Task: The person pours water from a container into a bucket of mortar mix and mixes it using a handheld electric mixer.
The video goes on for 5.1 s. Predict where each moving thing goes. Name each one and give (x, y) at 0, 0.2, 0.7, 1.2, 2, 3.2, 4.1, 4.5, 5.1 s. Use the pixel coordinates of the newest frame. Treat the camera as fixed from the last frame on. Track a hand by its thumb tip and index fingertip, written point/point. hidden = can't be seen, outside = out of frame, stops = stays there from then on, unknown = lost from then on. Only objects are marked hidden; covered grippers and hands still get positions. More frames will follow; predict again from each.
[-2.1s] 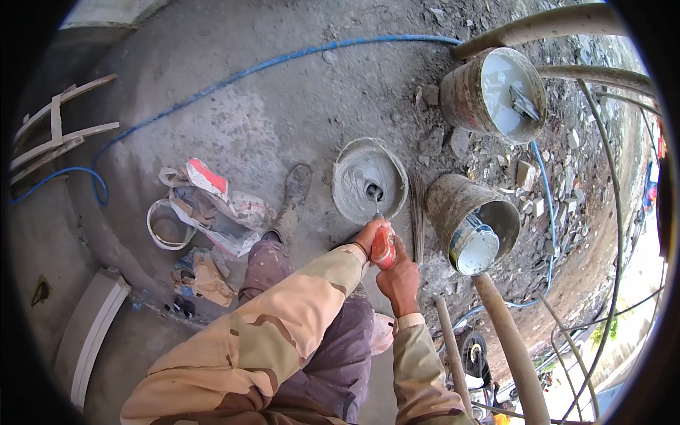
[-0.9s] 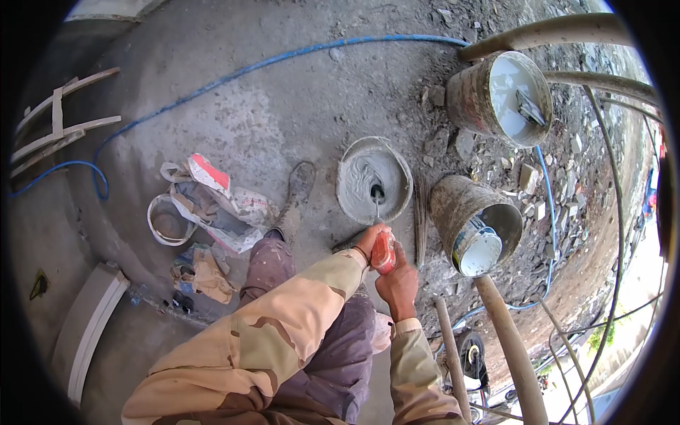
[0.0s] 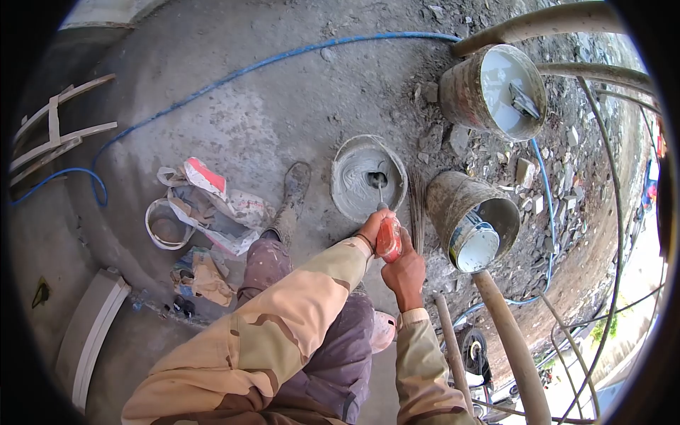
red electric mixer with metal paddle: (389, 235) (376, 244) (375, 223) (373, 246) (375, 249) (359, 238) (370, 258) (361, 227) (380, 245)
left hand: (392, 211)/(395, 221) (380, 224)/(384, 232) (377, 198)/(383, 209) (378, 226)/(381, 232) (380, 227)/(384, 235) (362, 212)/(370, 225) (372, 235)/(378, 247) (364, 202)/(371, 215) (386, 221)/(392, 234)
right hand: (393, 258)/(403, 228) (380, 268)/(391, 239) (380, 248)/(390, 215) (375, 270)/(388, 241) (379, 272)/(391, 243) (369, 265)/(381, 235) (375, 285)/(387, 258) (369, 256)/(383, 226) (382, 271)/(399, 243)

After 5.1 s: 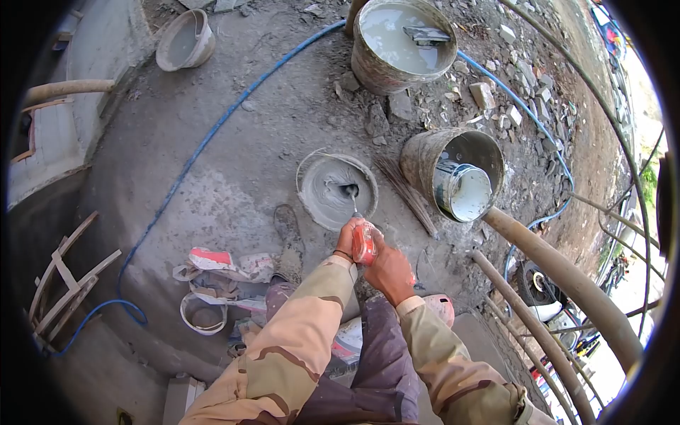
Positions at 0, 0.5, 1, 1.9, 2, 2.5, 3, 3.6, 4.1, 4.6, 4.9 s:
red electric mixer with metal paddle: (362, 242) (351, 252) (336, 252) (342, 244) (347, 248) (358, 259) (364, 273) (352, 256) (352, 258) (365, 285) (370, 304)
left hand: (360, 219)/(372, 226) (347, 230)/(361, 239) (332, 229)/(347, 237) (339, 221)/(351, 228) (343, 223)/(352, 231) (356, 236)/(362, 244) (361, 247)/(367, 255) (350, 232)/(356, 241) (350, 234)/(356, 242) (361, 254)/(369, 264) (368, 270)/(375, 281)
right hand: (372, 265)/(376, 232) (357, 274)/(363, 245) (344, 276)/(347, 245) (352, 271)/(355, 239) (355, 274)/(359, 241) (369, 283)/(367, 253) (373, 299)/(373, 266) (357, 280)/(364, 247) (359, 281)/(363, 249) (372, 313)/(377, 277) (379, 339)/(387, 303)

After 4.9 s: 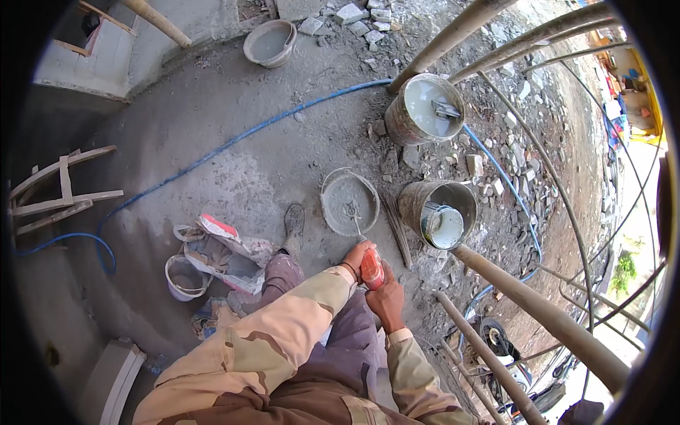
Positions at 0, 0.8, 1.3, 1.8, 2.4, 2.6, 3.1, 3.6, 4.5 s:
red electric mixer with metal paddle: (371, 265) (458, 327) (553, 203) (467, 141) (475, 141) (487, 141) (498, 131) (500, 125) (546, 235)
left hand: (373, 243)/(376, 253) (466, 306)/(461, 311) (343, 206)/(340, 211) (303, 382)/(304, 376) (299, 374)/(308, 362) (305, 367)/(314, 358) (318, 358)/(319, 350) (328, 359)/(328, 353) (272, 319)/(274, 316)
right hand: (374, 288)/(385, 261) (446, 360)/(463, 334) (547, 239)/(552, 214) (462, 148)/(461, 141) (472, 150)/(470, 142) (485, 155)/(484, 140) (496, 141)/(495, 138) (497, 133)/(495, 129) (540, 263)/(551, 241)

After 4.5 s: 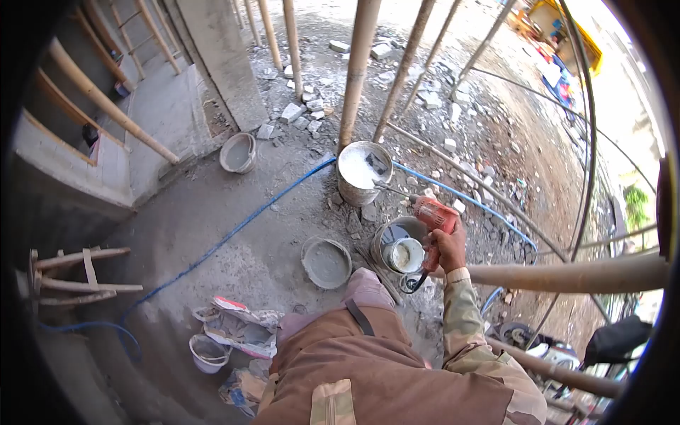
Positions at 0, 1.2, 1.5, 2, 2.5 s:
red electric mixer with metal paddle: (430, 212) (419, 417) (397, 405) (372, 401) (364, 396)
left hand: (274, 349)/(278, 351) (266, 342)/(264, 340) (251, 364)/(244, 361) (251, 351)/(246, 350) (249, 356)/(242, 355)
right hand: (434, 233)/(441, 215) (410, 424)/(418, 417) (383, 410)/(391, 403) (359, 402)/(368, 397) (345, 398)/(359, 391)

